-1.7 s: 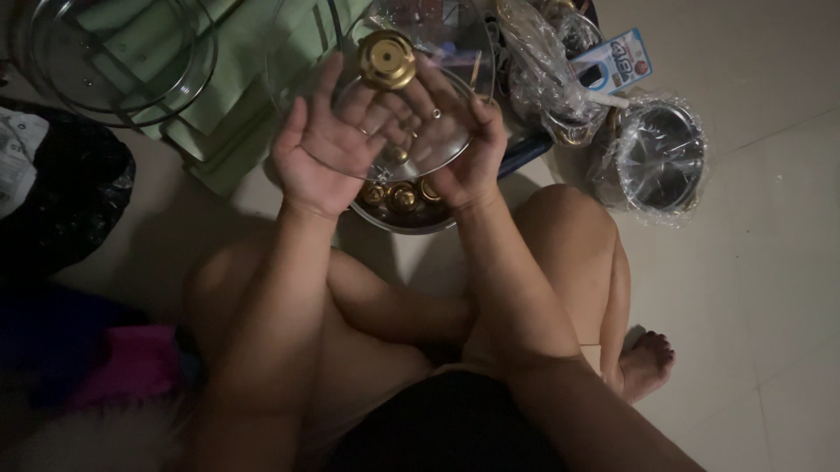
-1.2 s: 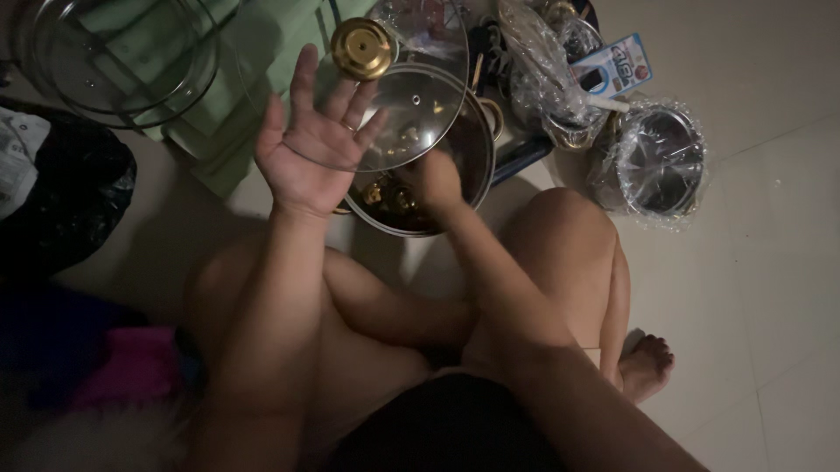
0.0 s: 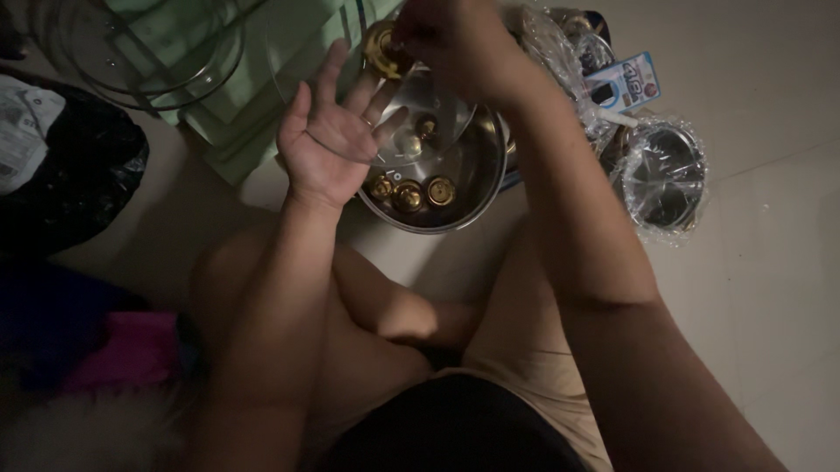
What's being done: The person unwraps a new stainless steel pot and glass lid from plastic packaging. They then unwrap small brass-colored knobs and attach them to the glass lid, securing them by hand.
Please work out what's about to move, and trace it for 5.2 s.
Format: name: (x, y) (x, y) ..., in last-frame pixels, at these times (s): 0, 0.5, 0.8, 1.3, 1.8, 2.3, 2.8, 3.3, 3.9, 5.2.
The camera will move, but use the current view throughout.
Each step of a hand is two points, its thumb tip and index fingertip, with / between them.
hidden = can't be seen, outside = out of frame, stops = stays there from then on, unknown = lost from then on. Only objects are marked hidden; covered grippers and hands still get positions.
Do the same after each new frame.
round glass lid with steel rim: (373, 59) (367, 53) (369, 51) (359, 51) (359, 48) (367, 49) (394, 63) (410, 78) (413, 84) (423, 97)
brass knob base disc: (387, 49) (383, 42) (381, 38) (370, 37) (377, 38) (376, 37) (398, 50) (414, 73) (420, 80) (430, 98)
small brass knob: hidden hidden hidden hidden (506, 44) (492, 115) hidden hidden hidden hidden
left hand: (299, 84)/(342, 42) (292, 79)/(336, 35) (290, 76)/(329, 38) (280, 80)/(318, 36) (282, 74)/(323, 34) (283, 76)/(326, 32) (293, 77)/(346, 47) (302, 84)/(365, 55) (306, 86)/(373, 60) (306, 91)/(378, 76)
right hand: (408, 47)/(399, 32) (413, 20)/(404, 2) (575, 10)/(563, 23) (408, 158)/(417, 147) (508, 54)/(498, 38) (508, 110)/(489, 112) (427, 144)/(428, 132) (437, 92)/(413, 80) (433, 91)/(421, 84) (445, 104)/(429, 96)

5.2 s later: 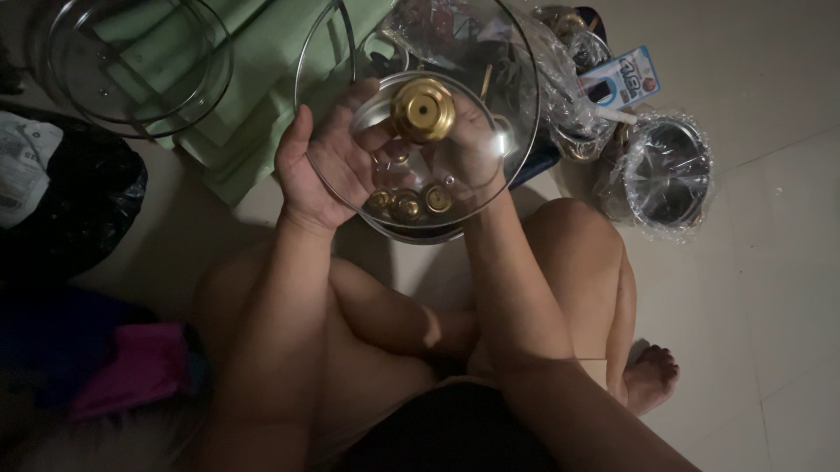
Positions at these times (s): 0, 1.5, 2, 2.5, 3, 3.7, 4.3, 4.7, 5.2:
round glass lid with steel rim: (416, 108) (420, 111) (422, 112) (412, 99) (401, 88) (394, 78) stops
brass knob base disc: (423, 109) (427, 116) (428, 113) (358, 132) (339, 135) (341, 123) (420, 72) (417, 82) (412, 81)
left hand: (298, 107)/(370, 88) (298, 105)/(376, 91) (299, 105)/(379, 84) (294, 97)/(367, 72) (296, 95)/(364, 71) (293, 96)/(365, 75) (285, 95)/(358, 62) stops
right hand: (439, 113)/(423, 105) (448, 117)/(440, 109) (444, 118)/(437, 90) (522, 86)/(446, 60) (529, 105)/(453, 74) (341, 155)/(362, 69) (437, 77)/(440, 54) (432, 75)/(429, 56) (404, 115)/(417, 56)

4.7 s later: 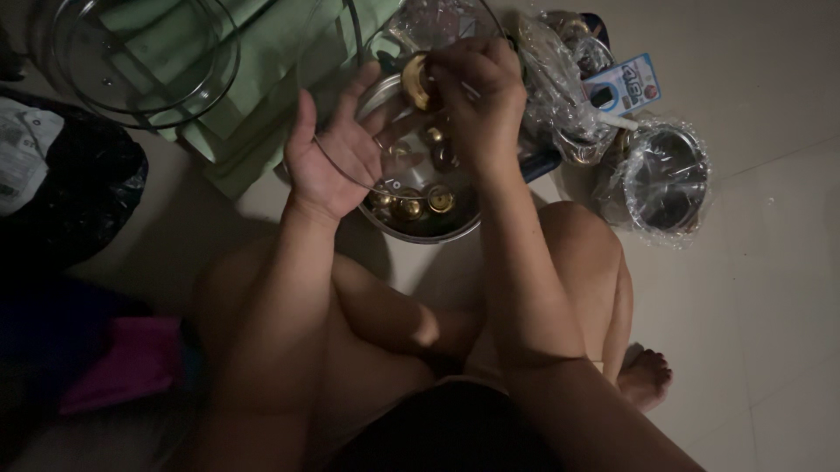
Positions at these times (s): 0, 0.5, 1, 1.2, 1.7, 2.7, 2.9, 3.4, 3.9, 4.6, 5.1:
round glass lid with steel rim: (407, 84) (401, 82) (406, 80) (405, 81) (399, 78) (366, 65) (371, 64) (369, 67) (363, 65) (363, 65) (389, 74)
brass knob base disc: (424, 81) (420, 80) (426, 78) (424, 80) (417, 75) (375, 44) (381, 44) (380, 48) (376, 46) (379, 48) (403, 64)
small brass knob: (411, 207) (411, 207) (411, 207) (411, 207) (411, 207) (411, 207) (411, 207) (411, 207) (405, 198) (506, 112) (451, 65)
small brass knob: (444, 156) (444, 156) hidden hidden hidden (535, 101) (515, 31) (536, 34) (486, 107) (429, 189) (429, 189)
left hand: (298, 92)/(376, 63) (296, 91)/(371, 63) (300, 95)/(376, 68) (298, 93)/(376, 68) (294, 90)/(369, 66) (252, 82)/(318, 43) (259, 75)/(328, 40) (261, 77)/(331, 46) (258, 79)/(323, 42) (258, 76)/(326, 41) (282, 80)/(356, 48)
right hand: (439, 75)/(437, 56) (411, 114)/(425, 56) (411, 114)/(458, 22) (410, 117)/(455, 24) (414, 109)/(439, 29) (511, 99)/(535, 80) (482, 49)/(495, 16) (510, 50)/(523, 25) (410, 204)/(399, 180) (492, 132)/(509, 102) (456, 90)/(460, 36)

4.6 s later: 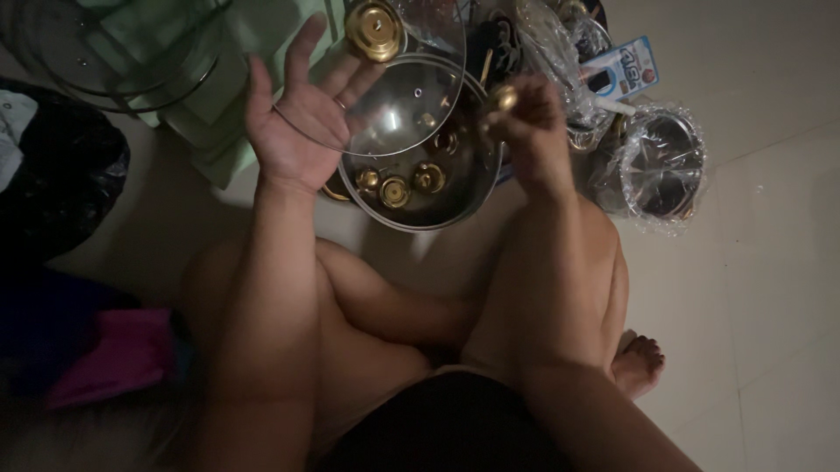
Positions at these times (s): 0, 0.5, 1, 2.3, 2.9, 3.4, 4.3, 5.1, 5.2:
round glass lid with steel rim: (357, 49) (384, 59) (375, 58) (374, 57) (377, 61) (374, 57) (353, 57) (350, 65) (347, 63)
brass knob base disc: (374, 30) (399, 48) (393, 48) (389, 44) (388, 45) (386, 41) (366, 39) (372, 47) (371, 44)
small brass knob: (505, 98) (450, 48) (417, 38) (399, 38) (396, 41) (398, 41) (378, 39) (384, 46) (384, 43)
left hand: (247, 59)/(319, 22) (273, 64)/(350, 31) (280, 65)/(350, 35) (270, 67)/(343, 29) (266, 67)/(345, 27) (261, 63)/(340, 30) (283, 88)/(331, 22) stops
right hand: (490, 120)/(508, 89) (454, 76)/(458, 19) (424, 68)/(424, 11) (388, 60)/(398, 17) (402, 71)/(396, 15) (389, 71)/(380, 19) (374, 53)/(372, 11) (388, 60)/(387, 27) (390, 38)/(416, 35)

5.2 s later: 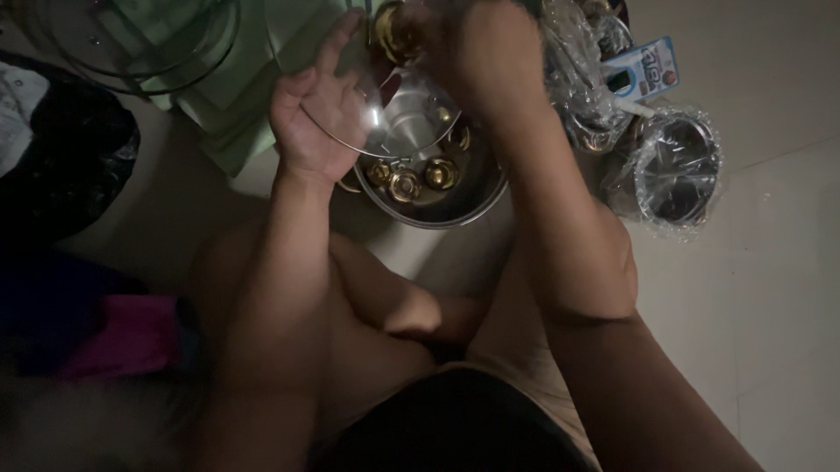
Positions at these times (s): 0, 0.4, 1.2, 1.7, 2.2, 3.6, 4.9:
left hand: (307, 76)/(354, 13) (308, 75)/(358, 19) (310, 81)/(361, 18) (310, 80)/(360, 19) (317, 82)/(367, 18) (307, 76)/(362, 19) (291, 68)/(339, 17)
right hand: (415, 26)/(442, 24) (431, 56)/(465, 38) (404, 40)/(409, 30) (425, 42)/(438, 31) (416, 59)/(412, 14) (396, 44)/outside (360, 23)/outside

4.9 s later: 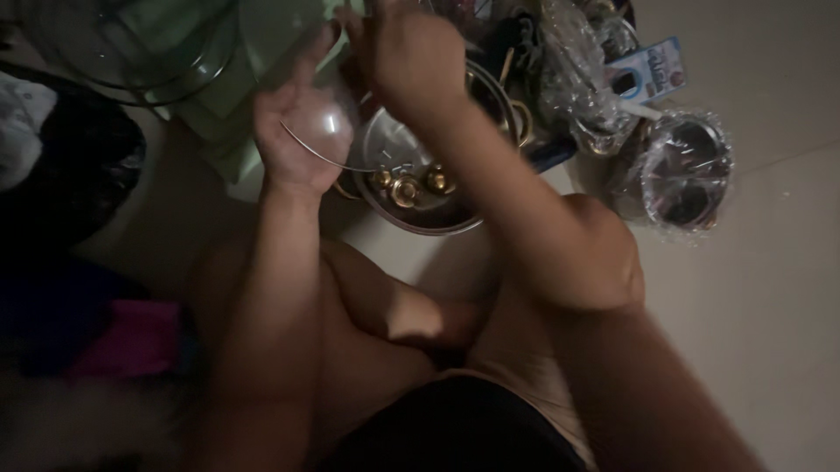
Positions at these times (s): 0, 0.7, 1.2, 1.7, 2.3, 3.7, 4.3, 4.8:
round glass lid with steel rim: (352, 60) (346, 58) (359, 62) (367, 68) (338, 61) (357, 59) (436, 73) (431, 67)
left hand: (284, 82)/(331, 31) (292, 90)/(329, 25) (311, 105)/(348, 33) (302, 105)/(353, 32) (281, 103)/(332, 32) (339, 133)/(364, 44) (341, 84)/(360, 51) (332, 81)/(353, 49)
right hand: (352, 36)/(357, 1) (372, 24)/(393, 7) (377, 18)/(402, 5) (374, 62)/(386, 21) (362, 76)/(382, 34) (401, 15)/(415, 8) (460, 60)/(433, 49) (464, 73)/(439, 35)

